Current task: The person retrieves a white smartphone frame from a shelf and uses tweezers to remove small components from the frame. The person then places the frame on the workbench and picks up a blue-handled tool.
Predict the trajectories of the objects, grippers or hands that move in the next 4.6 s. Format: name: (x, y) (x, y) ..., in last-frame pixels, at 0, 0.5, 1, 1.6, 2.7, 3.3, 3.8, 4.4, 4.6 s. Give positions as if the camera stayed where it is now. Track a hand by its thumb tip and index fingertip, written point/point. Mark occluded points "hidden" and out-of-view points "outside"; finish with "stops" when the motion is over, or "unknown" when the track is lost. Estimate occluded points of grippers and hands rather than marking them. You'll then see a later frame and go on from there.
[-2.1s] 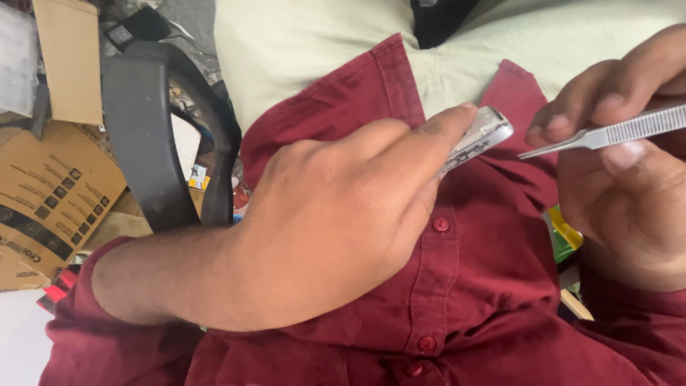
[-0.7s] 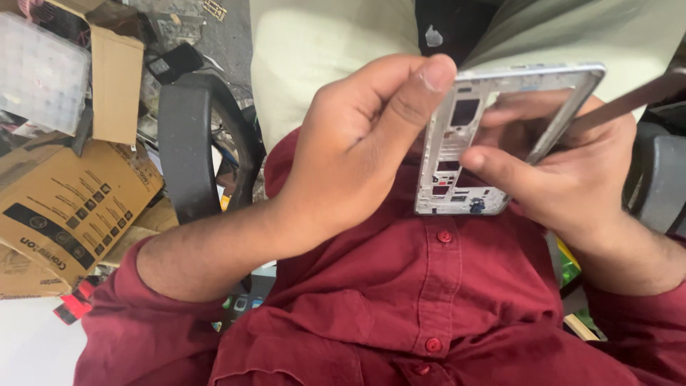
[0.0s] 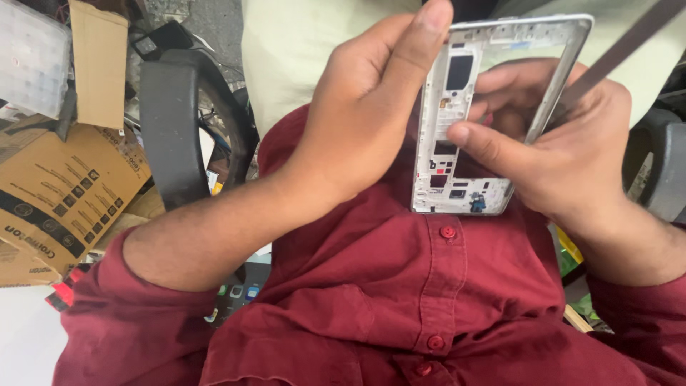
white smartphone frame: (488, 120) (501, 110) (502, 143) (515, 145) (587, 151) (571, 151) (562, 152) (551, 155) (543, 159)
metal tweezers: (613, 59) (640, 35) (647, 73) (657, 131) outside outside (641, 193) (615, 164) (601, 164)
left hand: (433, 11)/(450, 76) outside/(482, 23) outside/(492, 43) (450, 47)/(505, 75) (509, 150)/(538, 119) (502, 153)/(532, 115) (508, 181)/(529, 132) (503, 171)/(520, 117) (510, 175)/(516, 123)
right hand: (461, 131)/(477, 84) (655, 62)/(632, 42) unknown

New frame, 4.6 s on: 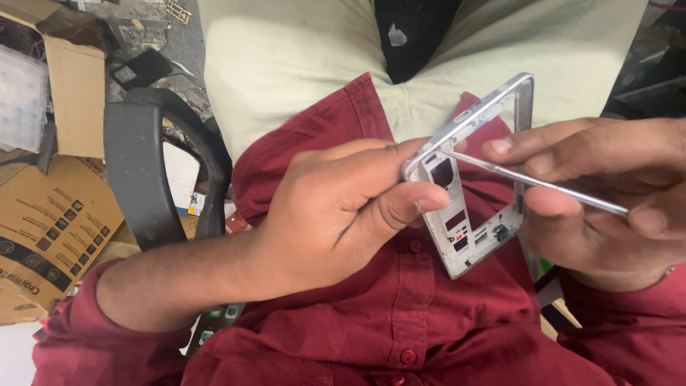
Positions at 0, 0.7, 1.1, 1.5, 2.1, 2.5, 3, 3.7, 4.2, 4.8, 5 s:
white smartphone frame: (474, 182) (502, 143) (513, 138) (523, 128) (526, 122) (526, 124) (519, 127) (516, 121) (516, 112) (517, 113) (510, 115)
metal tweezers: (533, 181) (600, 189) (642, 195) outside (573, 288) (574, 289) (585, 267) (627, 184) (661, 116) (647, 173) (657, 170)
left hand: (443, 201)/(452, 148) (415, 258)/(437, 279) (414, 265)/(421, 290) (430, 265)/(418, 287) (428, 267)/(409, 279) (435, 267)/(413, 280) (423, 268)/(410, 278) (441, 261)/(409, 269) (443, 269)/(417, 288) (422, 261)/(413, 281) (401, 252)/(405, 278)
right hand: (528, 197)/(640, 191) outside/(659, 137) outside/(643, 136) (635, 271)/(597, 226) outside/(569, 323) (654, 357)/(577, 323) (597, 315)/(606, 301) outside/(650, 193) (597, 203)/(556, 149) (541, 213)/(528, 152) (544, 214)/(526, 152)

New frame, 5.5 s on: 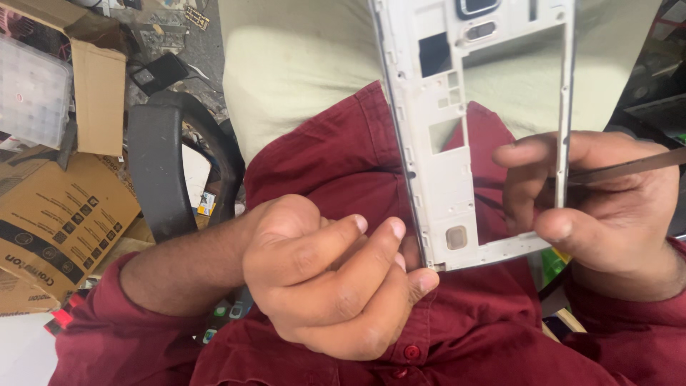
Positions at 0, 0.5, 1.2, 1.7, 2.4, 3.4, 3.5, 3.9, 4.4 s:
white smartphone frame: (477, 118) (466, 124) (393, 153) (389, 151) (360, 129) stops
metal tweezers: (622, 169) (618, 166) (503, 165) (516, 124) (545, 96) (529, 94) (527, 95) stops
left hand: (390, 236)/(392, 262) (417, 240)/(402, 250) (418, 238)/(412, 233) (324, 73)/(375, 97) (310, 50)/(339, 87) (304, 41)/(340, 83) (303, 40)/(341, 81) (309, 45)/(344, 84) (327, 65)/(336, 91)
right hand: (542, 218)/(512, 152) (553, 218)/(509, 151) (489, 183)/(445, 157) (474, 152)/(464, 122) (552, 91)/(511, 81) (551, 105)/(511, 89) (549, 103)/(509, 87) (536, 99)/(502, 84) (532, 105)/(496, 88)

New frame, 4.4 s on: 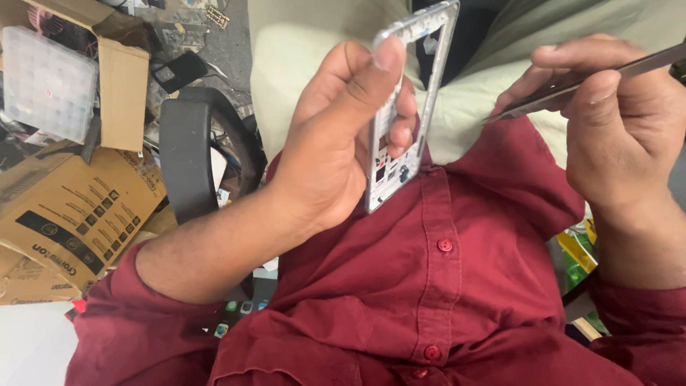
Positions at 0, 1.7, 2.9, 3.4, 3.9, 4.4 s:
white smartphone frame: (407, 113) (395, 112) (416, 124) (430, 103) (402, 89) (396, 73)
small thin dark blade: hidden hidden hidden (442, 78) (401, 66) (396, 50)
left hand: (379, 46)/(380, 78) (333, 8)/(369, 46) (337, 33)/(384, 60) (343, 91)/(390, 75) (319, 100)/(360, 69) (321, 102)/(351, 85)
right hand: (600, 93)/(552, 78) outside unknown

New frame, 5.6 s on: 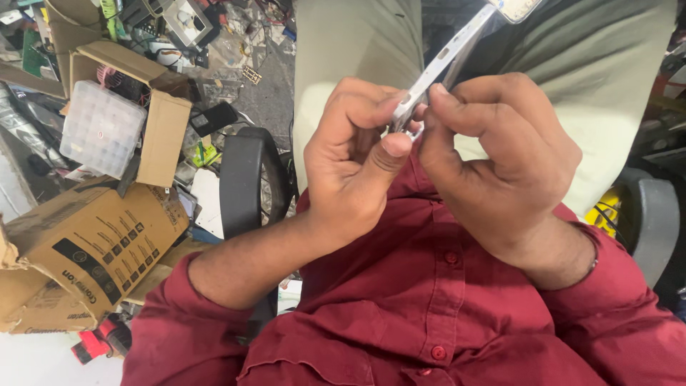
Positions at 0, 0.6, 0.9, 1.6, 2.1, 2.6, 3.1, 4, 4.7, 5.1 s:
white smartphone frame: (434, 84) (433, 89) (433, 91) (420, 105) (418, 115) (419, 115) (422, 97) (416, 97) (429, 126) (432, 126)
left hand: (404, 140)/(399, 125) (400, 140)/(390, 133) (392, 138)/(384, 133) (387, 129)/(380, 129) (375, 120)/(377, 121) (384, 131)/(381, 128) (406, 147)/(395, 124) (402, 138)/(386, 129) (369, 97)/(378, 108) (375, 90)/(387, 100)
right hand: (440, 108)/(449, 106) (438, 119)/(446, 107) (441, 117)/(441, 101) (431, 113)/(432, 92) (439, 110)/(440, 86) (451, 123)/(450, 100) (455, 124)/(449, 103) (432, 110)/(436, 89) (494, 97)/(511, 77) (477, 110)/(492, 93)

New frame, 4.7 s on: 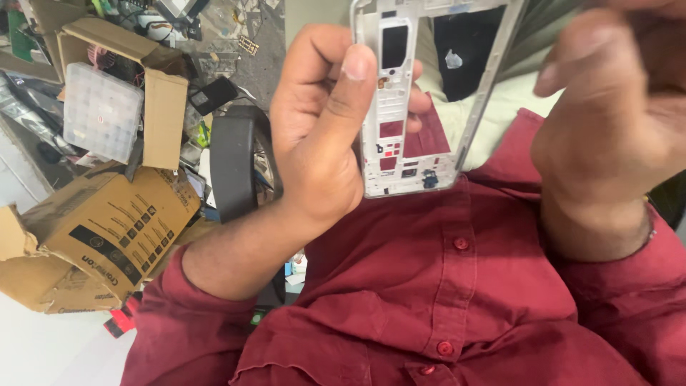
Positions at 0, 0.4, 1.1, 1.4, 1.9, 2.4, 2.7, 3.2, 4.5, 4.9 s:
white smartphone frame: (429, 94) (433, 93) (494, 87) (543, 93) (595, 118) (611, 143) (608, 153) (591, 139) (345, 136) (361, 139)
small thin dark blade: hidden hidden (512, 71) (554, 80) (624, 107) (661, 131) (650, 137) (636, 117) (334, 123) (342, 95)
left hand: (354, 62)/(367, 75) (363, 53)/(379, 64) (439, 32)/(448, 50) (503, 26)/(502, 50) (587, 41)/(571, 72) (634, 64)/(609, 91) (646, 76)/(619, 98) (612, 57)/(592, 85) (300, 109)/(282, 56) (319, 100)/(290, 36)
right hand: (511, 52)/(533, 24) (489, 69)/(508, 47) (520, 84)/(535, 66) (563, 100)/(575, 83) (611, 131)/(643, 111) (629, 168)/(673, 142) (621, 171)/(664, 152) (615, 158)/(653, 133) (366, 117)/(347, 102) (371, 110)/(359, 83)

